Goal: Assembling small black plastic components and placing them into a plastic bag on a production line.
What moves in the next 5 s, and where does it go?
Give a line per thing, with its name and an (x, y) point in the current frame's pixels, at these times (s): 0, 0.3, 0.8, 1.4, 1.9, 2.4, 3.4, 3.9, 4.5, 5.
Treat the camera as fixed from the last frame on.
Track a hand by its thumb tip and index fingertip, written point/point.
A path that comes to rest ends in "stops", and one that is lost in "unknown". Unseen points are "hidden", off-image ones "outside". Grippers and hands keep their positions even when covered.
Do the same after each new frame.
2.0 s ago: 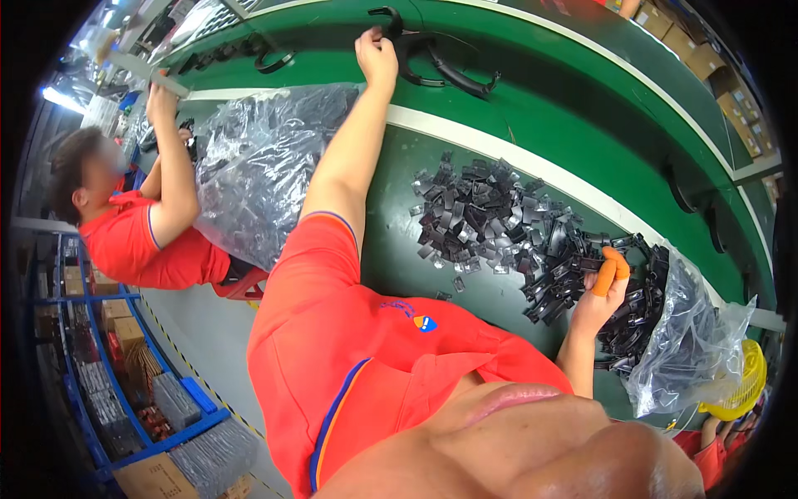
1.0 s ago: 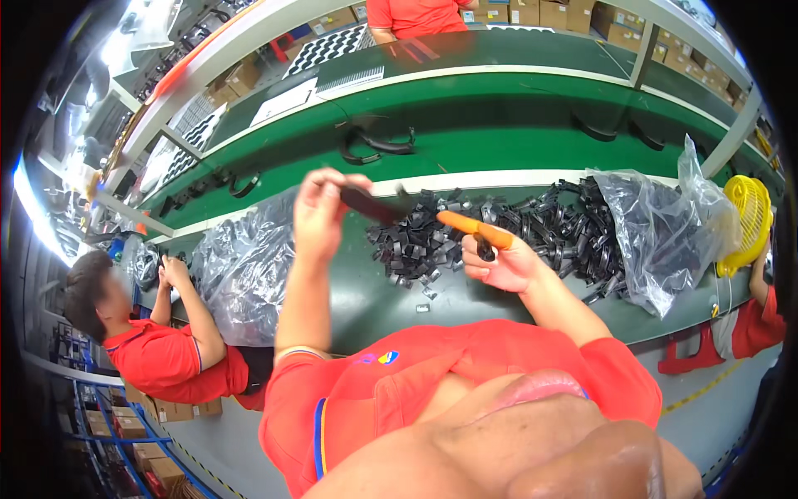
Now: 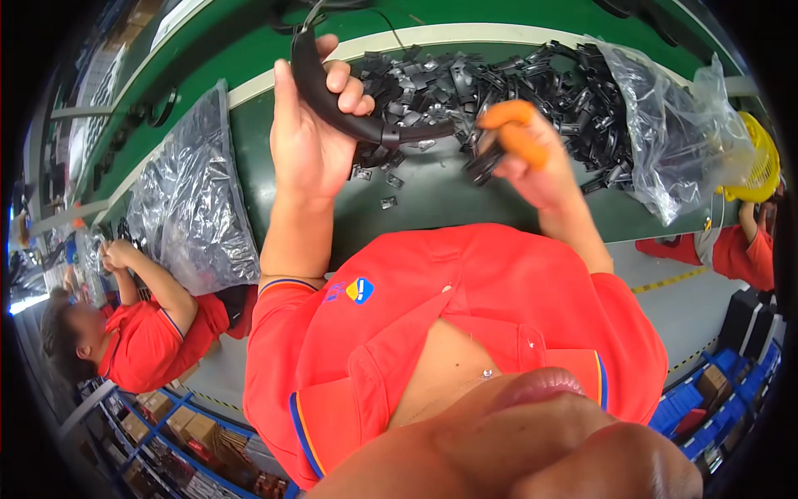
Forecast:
black headphone headband with metal strip: (339, 115) (414, 127) (427, 152) (426, 156) (426, 154) (427, 128) (438, 144) (443, 146) (391, 68) (427, 84)
long curved black plastic slider piece: (486, 160) (566, 55) (451, 98) (458, 94) (450, 91) (451, 92) hidden hidden hidden hidden
small black plastic cover: hidden hidden hidden hidden hidden hidden hidden hidden (424, 147) (468, 94)
left hand: (285, 67)/(334, 44) (376, 76)/(418, 65) (398, 82)/(431, 80) (410, 87)/(438, 89) (400, 82)/(429, 87) (403, 86)/(425, 86) (439, 154)/(449, 124) (430, 143)/(458, 137) (264, 57)/(292, 23) (402, 94)/(405, 61)
right hand: (500, 126)/(477, 105) (610, 69)/(576, 44) (478, 85)/(462, 75) (531, 78)/(472, 87) (496, 82)/(483, 69) (496, 82)/(471, 75) (470, 100)/(458, 96) (471, 91)/(454, 90) (440, 146)/(428, 132) (478, 96)/(472, 82)

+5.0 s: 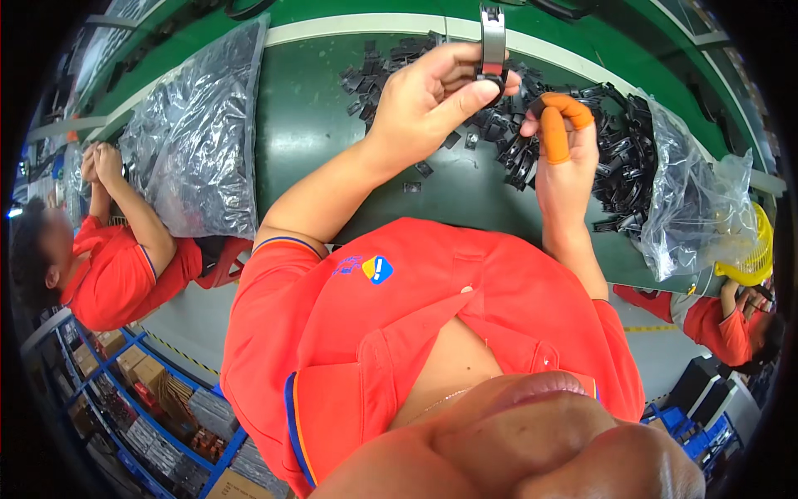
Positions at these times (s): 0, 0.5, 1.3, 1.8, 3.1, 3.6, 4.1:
black headphone headband with metal strip: (491, 82) (503, 90) (519, 120) (528, 132) hidden outside outside
small black plastic cover: (536, 107) (507, 98) hidden hidden hidden hidden hidden
left hand: (486, 86)/(497, 55) (495, 113)/(501, 71) (512, 131)/(518, 115) (492, 113)/(524, 115) (484, 15)/outside outside outside
right hand: (545, 113)/(543, 98) (522, 105)/(526, 90) (519, 117)/(513, 90) (503, 137)/(516, 94) (565, 109)/(559, 89) (534, 153)/(531, 139) (534, 145)/(535, 135)

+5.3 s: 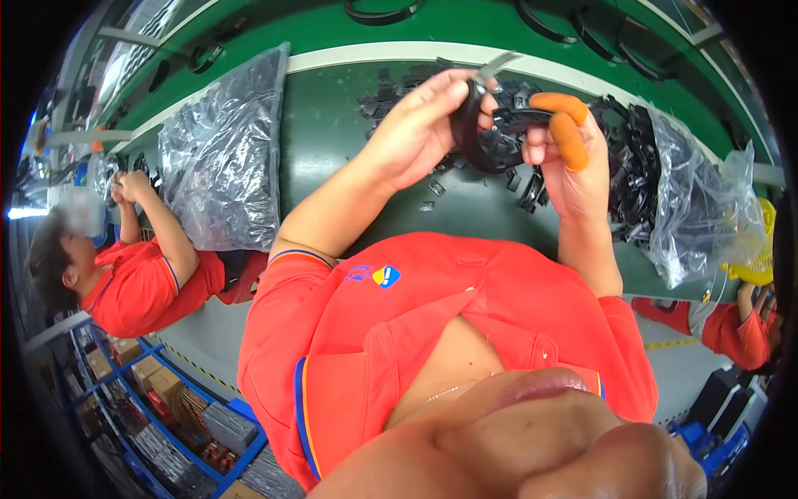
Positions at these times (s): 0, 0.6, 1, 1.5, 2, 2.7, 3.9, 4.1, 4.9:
black headphone headband with metal strip: (466, 140) (478, 178) (475, 177) (479, 173) (491, 148) (482, 162) (462, 102) (484, 118) (495, 132)
long curved black plastic slider piece: (520, 119) (520, 133) (527, 134) (526, 139) (526, 140) hidden hidden hidden hidden
small black plastic cover: hidden hidden hidden hidden hidden hidden (471, 151) (519, 125) (498, 134)
left hand: (459, 81)/(486, 80) (489, 108)/(518, 112) (490, 113)/(511, 128) (497, 121)/(511, 128) (500, 126)/(505, 140) (478, 168)/(496, 149) (452, 89)/(465, 71) (483, 129)/(483, 100) (492, 150)/(498, 115)
right hand: (557, 115)/(537, 99) (541, 131)/(538, 108) (577, 117)/(530, 100) (558, 121)/(545, 113) (558, 133)/(521, 119) (531, 143)/(519, 136) (485, 160)/(475, 144) (531, 133)/(526, 112) (506, 145)/(520, 107)

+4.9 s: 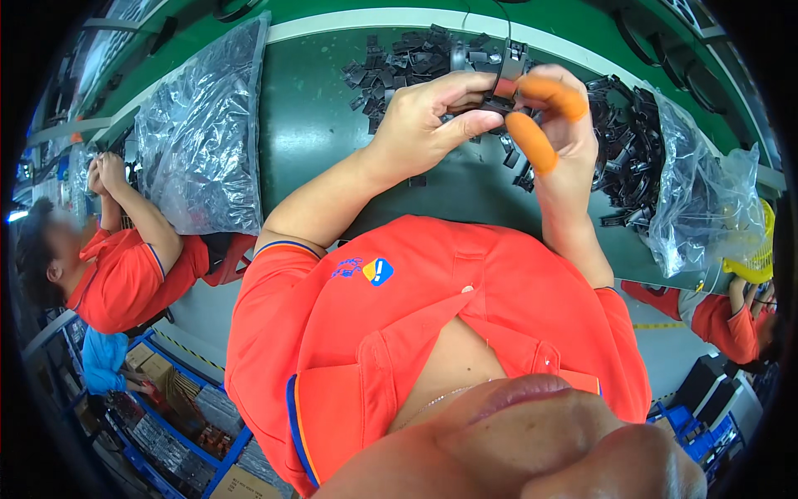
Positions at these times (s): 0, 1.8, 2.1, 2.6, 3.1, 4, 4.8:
black headphone headband with metal strip: (496, 104) (521, 161) (527, 157) (460, 0) (565, 26) stops
black headphone headband with metal strip: hidden hidden hidden hidden outside (459, 60) (475, 154)
long curved black plastic slider piece: hidden hidden hidden hidden (577, 143) (547, 98) (528, 108)
left hand: (494, 123)/(501, 85) (539, 201)/(540, 153) (546, 198)/(549, 158) (443, 14)/outside outside outside (486, 86)/(509, 98)
right hand: (510, 118)/(528, 78) (506, 164)/(514, 132) (501, 161)/(512, 130) (575, 130)/(570, 108) (580, 153)/(587, 143) (578, 110)/(557, 80) (566, 118)/(550, 91)

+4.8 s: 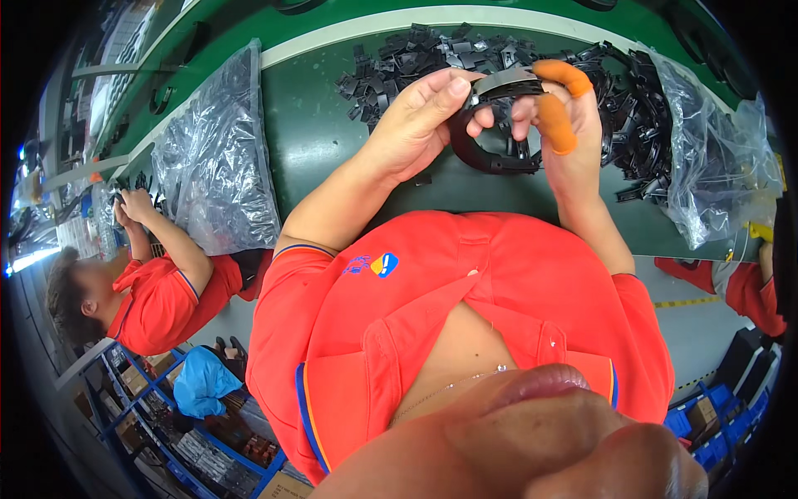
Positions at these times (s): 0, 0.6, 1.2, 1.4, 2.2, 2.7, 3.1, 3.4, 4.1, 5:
black headphone headband with metal strip: (464, 146) (463, 151) (467, 131) (475, 124) (456, 140) (415, 105) (418, 69) (401, 55) (458, 79) (490, 103)
long curved black plastic slider piece: (509, 91) (512, 99) (511, 103) (516, 109) hidden hidden hidden hidden hidden hidden
small black plastic cover: (422, 181) (422, 181) (422, 181) (422, 181) (422, 181) (422, 181) (424, 181) (455, 166) (478, 82) hidden
left hand: (459, 77)/(490, 85) (464, 81)/(489, 93) (473, 89)/(488, 93) (485, 104)/(496, 116) (484, 144)/(493, 120) (420, 66)/(448, 58) (343, 21)/outside (396, 38)/(412, 18) (474, 97)/(469, 55) (496, 108)/(504, 93)
right hand: (549, 94)/(530, 69) (552, 96)/(544, 79) (550, 96)/(528, 85) (544, 98)/(516, 91) (520, 104)/(509, 96) (526, 87)/(490, 74) (439, 181)/(430, 172) (468, 166)/(450, 150) (496, 85)/(497, 65) (497, 102)/(491, 65)

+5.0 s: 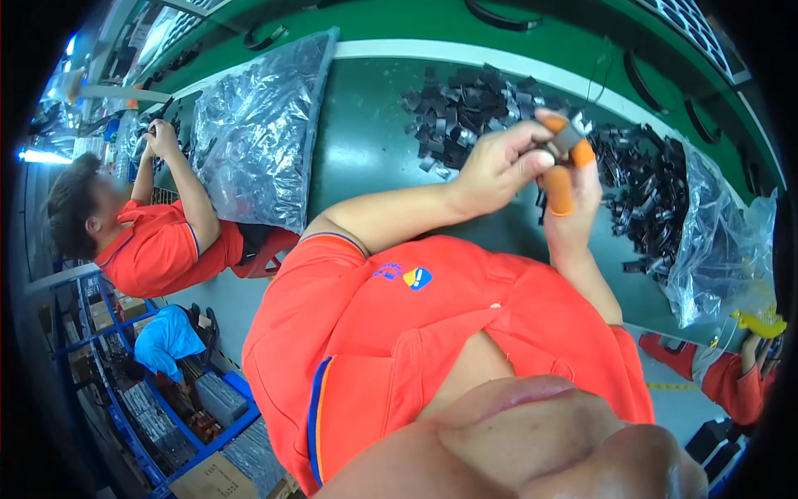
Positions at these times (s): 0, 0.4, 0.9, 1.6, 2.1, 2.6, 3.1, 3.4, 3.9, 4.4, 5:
black headphone headband with metal strip: (551, 150) (559, 177) (557, 201) (556, 23) (556, 23) (556, 23) (556, 23) (556, 23) hidden hidden hidden
black headphone headband with metal strip: hidden hidden hidden hidden outside outside (456, 73) (501, 161) (513, 187) (510, 184) (509, 199)
long curved black plastic slider piece: hidden hidden hidden hidden (619, 214) (623, 197) (608, 148) (568, 151) (554, 147) (563, 151) (563, 160)
left hand: (546, 157)/(553, 145) (561, 201)/(570, 162) (565, 230)/(568, 200) outside outside outside (454, 37)/outside (500, 99)/(531, 113) (526, 120)/(547, 124) (529, 127)/(548, 140) (534, 134)/(549, 148)
right hand: (548, 152)/(551, 118) (534, 173)/(545, 146) (531, 195)/(538, 170) (609, 203)/(604, 179) (608, 212)/(611, 198) (610, 185)/(618, 177) (628, 154)/(633, 129) (598, 149)/(585, 132) (576, 146)/(574, 131) (616, 153)/(553, 143) (602, 167)/(598, 153)

